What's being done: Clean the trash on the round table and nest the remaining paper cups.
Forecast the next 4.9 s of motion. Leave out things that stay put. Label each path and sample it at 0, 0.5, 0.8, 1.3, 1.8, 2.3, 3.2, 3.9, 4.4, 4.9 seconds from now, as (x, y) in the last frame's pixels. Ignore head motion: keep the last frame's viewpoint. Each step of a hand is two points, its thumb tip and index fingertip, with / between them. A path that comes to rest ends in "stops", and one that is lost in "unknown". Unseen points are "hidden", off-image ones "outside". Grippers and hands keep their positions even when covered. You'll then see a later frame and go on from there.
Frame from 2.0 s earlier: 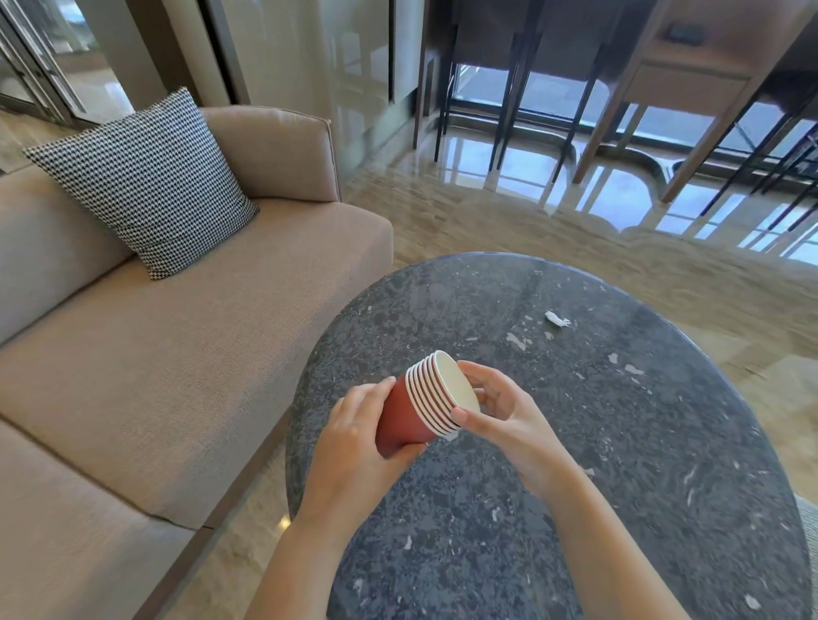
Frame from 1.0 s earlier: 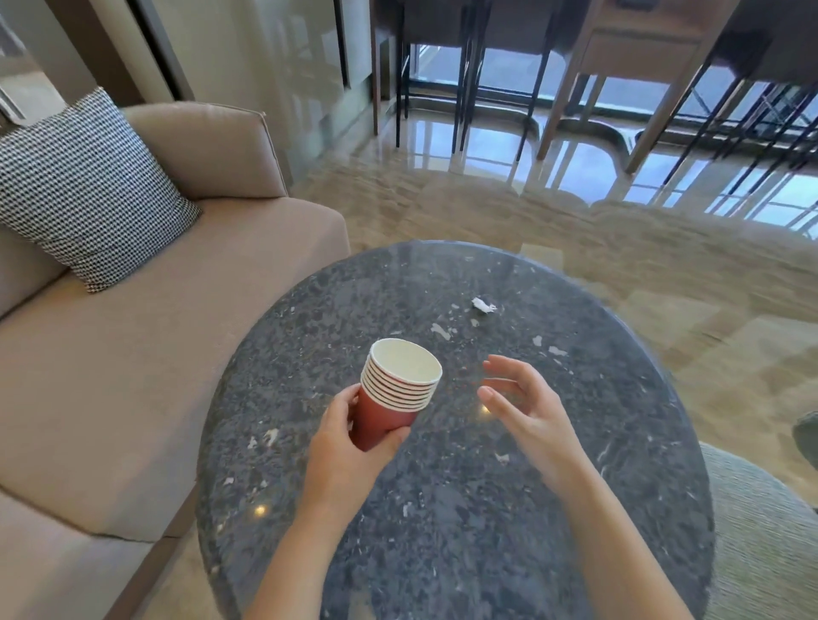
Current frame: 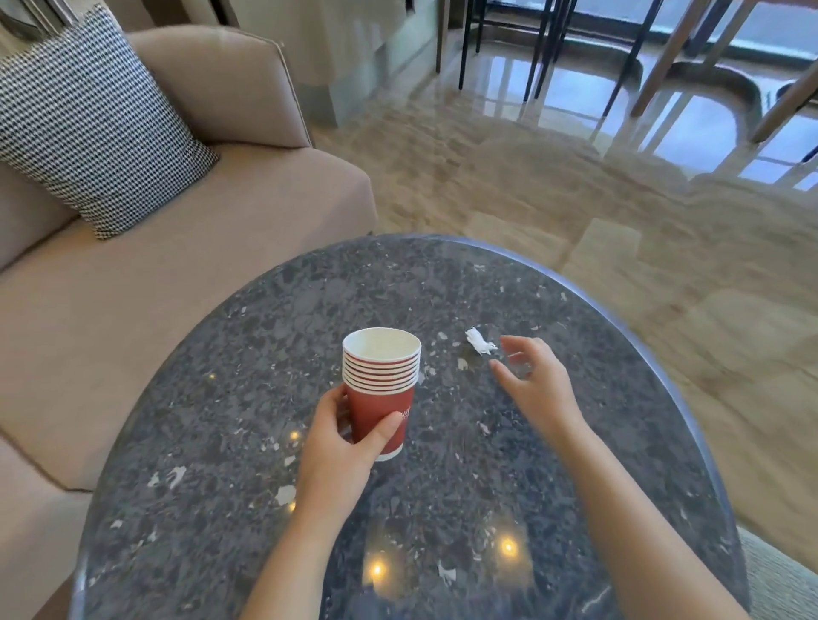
stack of red paper cups: (381, 390) (378, 369) (382, 376) (356, 425) (243, 608) outside hidden hidden hidden hidden
white paper scrap: (479, 341) (476, 343) (472, 350) (464, 398) (394, 517) outside hidden hidden hidden hidden
left hand: (397, 420)/(361, 382) (396, 392)/(361, 364) (401, 400)/(367, 372) (380, 458)/(343, 414) outside/(224, 574) outside unknown
right hand: (490, 362)/(496, 341) (470, 347)/(469, 335) (477, 356)/(470, 349) (467, 403)/(464, 400) (397, 516)/(394, 535) outside unknown

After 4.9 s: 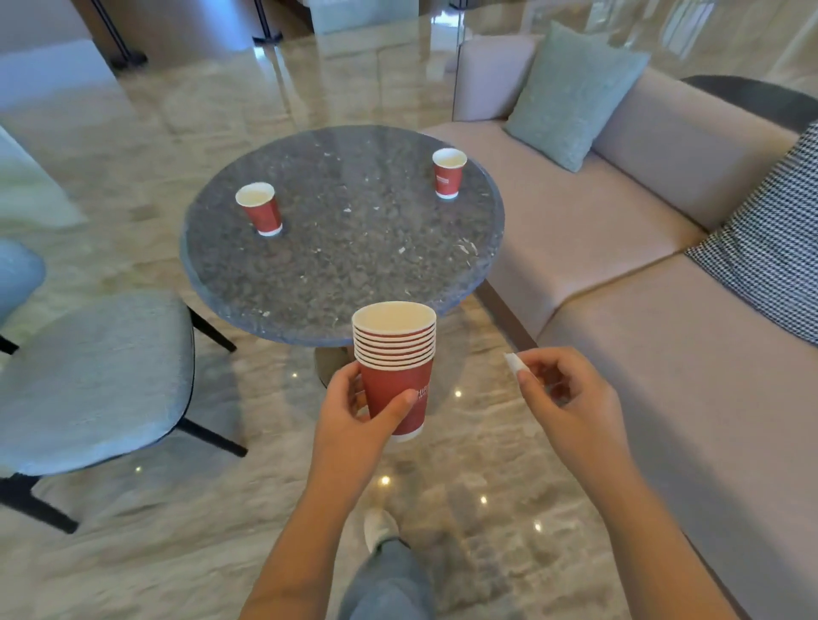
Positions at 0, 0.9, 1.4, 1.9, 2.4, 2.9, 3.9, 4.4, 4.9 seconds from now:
stack of red paper cups: (395, 368) (353, 178) (380, 160) (380, 160) (384, 148) (381, 155) (383, 163) (383, 160) (382, 151)
white paper scrap: (515, 363) (455, 193) (464, 203) (455, 220) (454, 227) stops
red paper cup: (449, 173) (449, 173) (449, 173) (449, 173) (449, 173) (451, 173) (427, 122) (411, 144) (401, 144)
left hand: (414, 398)/(379, 358) (365, 186)/(340, 175) (391, 163)/(364, 160) (391, 169)/(366, 157) (395, 152)/(372, 150) (391, 162)/(369, 153) (389, 179)/(368, 153) (389, 176)/(371, 147) (389, 175)/(370, 145)
right hand: (513, 371)/(513, 367) (452, 195)/(453, 192) (463, 204)/(464, 203) (454, 221)/(455, 218) (457, 189)/(473, 177) (436, 166)/(463, 150) (433, 102)/(443, 99) (417, 127)/(415, 126) (401, 133)/(400, 131)

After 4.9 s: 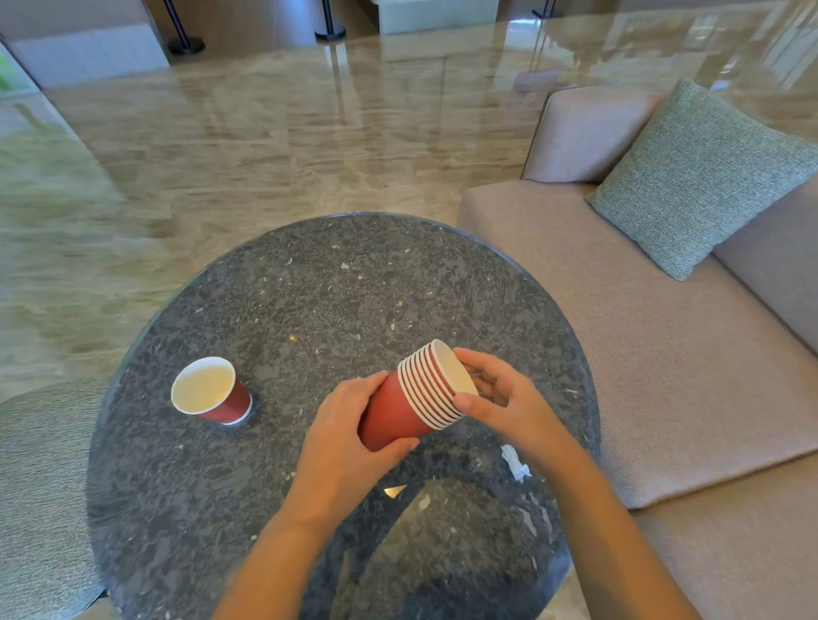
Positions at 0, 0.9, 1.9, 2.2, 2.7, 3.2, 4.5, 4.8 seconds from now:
stack of red paper cups: (410, 399) (367, 390) (39, 426) (36, 412) (68, 384) (84, 382) (165, 378) (235, 381)
red paper cup: (213, 391) (213, 391) (213, 391) (213, 391) (215, 390) (219, 391) (297, 345) (345, 329)
left hand: (416, 440)/(392, 370) (374, 436)/(338, 376) (59, 455)/(11, 427) (50, 439)/(10, 411) (81, 409)/(44, 383) (93, 407)/(60, 381) (180, 425)/(133, 373) (232, 427)/(207, 361)
right hand: (449, 397)/(449, 353) (409, 393)/(419, 338) (181, 410)/(201, 363) (163, 414)/(204, 352) (177, 413)/(222, 342) (177, 420)/(221, 347) (268, 364)/(318, 312) (319, 347)/(379, 295)

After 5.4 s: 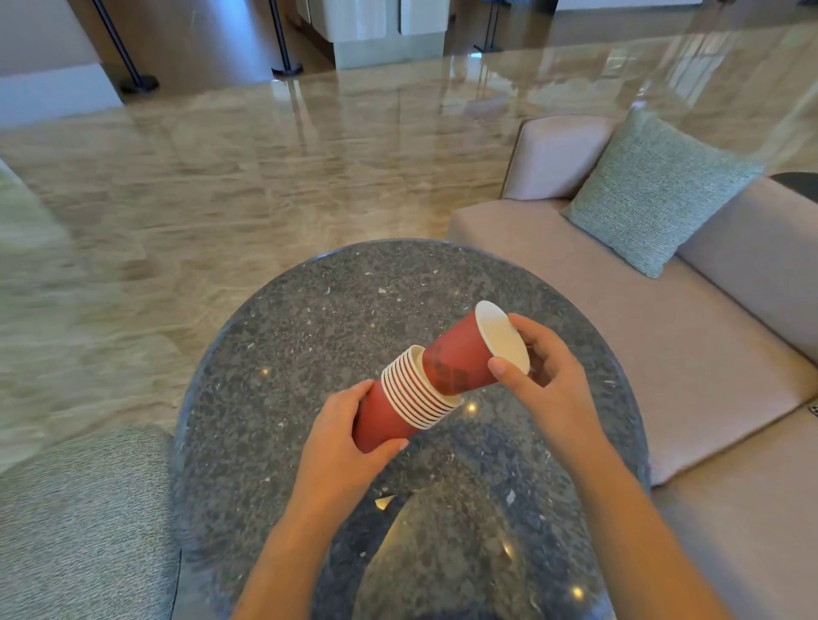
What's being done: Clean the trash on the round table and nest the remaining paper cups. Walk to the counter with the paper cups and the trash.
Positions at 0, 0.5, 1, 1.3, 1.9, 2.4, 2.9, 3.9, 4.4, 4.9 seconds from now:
stack of red paper cups: (403, 400) (401, 403) (417, 400) (419, 402) (426, 405) (454, 402) (497, 395) (498, 393) (482, 398) (438, 427)
white paper scrap: (583, 450) (583, 450) (583, 450) (583, 450) (583, 450) (583, 450) (583, 450) (574, 451) (564, 437) (522, 417)
red paper cup: (473, 352) (454, 369) (450, 376) (451, 378) (458, 383) hidden hidden hidden hidden hidden
left hand: (404, 440)/(378, 378) (407, 443)/(381, 380) (416, 444)/(391, 378) (417, 445)/(392, 379) (428, 449)/(401, 386) (457, 443)/(424, 390) (501, 434)/(476, 392) (505, 429)/(479, 390) (492, 433)/(461, 398) (456, 469)/(417, 437)
right hand: (493, 365)/(503, 315) (462, 384)/(466, 340) (452, 402)/(454, 355) (452, 403)/(453, 358) (459, 409)/(462, 361) (526, 403)/(530, 365) (580, 439)/(581, 421) (568, 448)/(563, 441) (558, 435)/(555, 434) (512, 416)/(514, 415)

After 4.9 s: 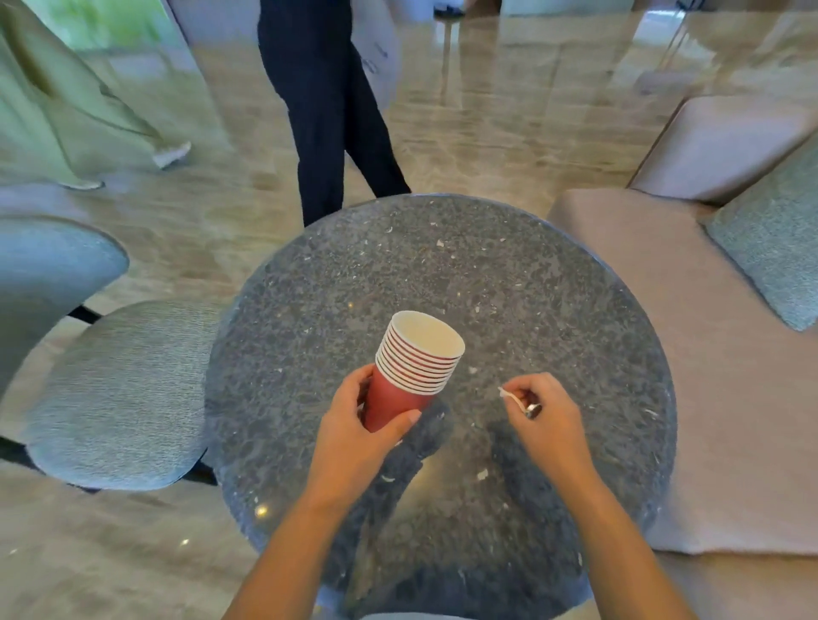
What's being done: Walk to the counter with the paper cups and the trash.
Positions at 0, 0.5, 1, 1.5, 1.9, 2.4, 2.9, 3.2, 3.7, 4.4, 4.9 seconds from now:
stack of red paper cups: (412, 369) (145, 491) outside outside outside outside outside outside outside outside outside
white paper scrap: (513, 399) (74, 593) outside outside outside outside outside outside outside outside outside
left hand: (415, 414)/(386, 370) (170, 538)/(107, 507) outside outside outside outside outside outside outside outside outside
right hand: (504, 395)/(502, 393) (296, 462)/(278, 469) outside outside outside outside outside outside outside outside outside

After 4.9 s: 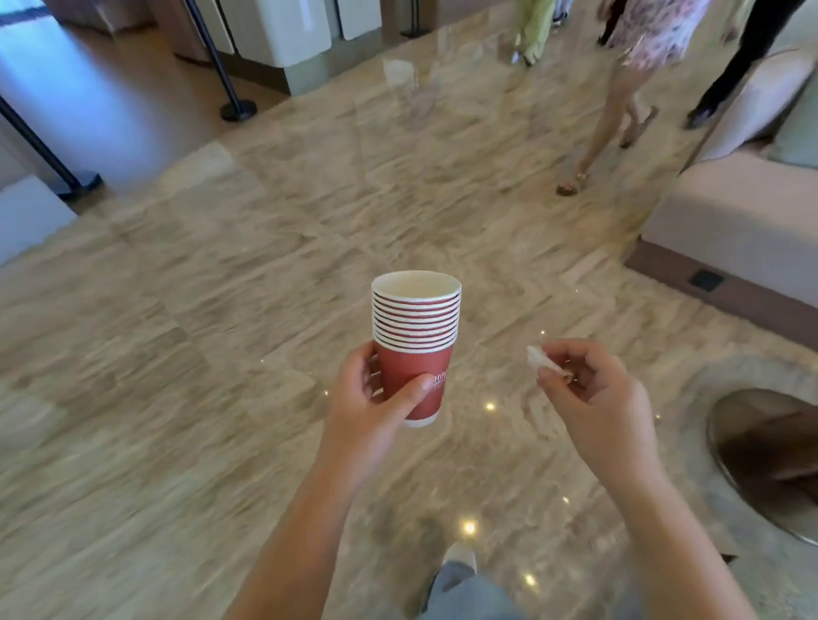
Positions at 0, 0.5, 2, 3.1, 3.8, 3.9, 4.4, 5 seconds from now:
stack of red paper cups: (415, 345) (436, 184) outside outside outside outside outside outside
white paper scrap: (542, 359) (506, 198) outside outside outside outside outside outside
left hand: (433, 386)/(398, 340) (438, 201)/(426, 189) (625, 3)/(618, 2) outside outside outside outside outside
right hand: (533, 368)/(539, 352) (505, 209)/(504, 189) (665, 4)/outside outside outside outside outside outside

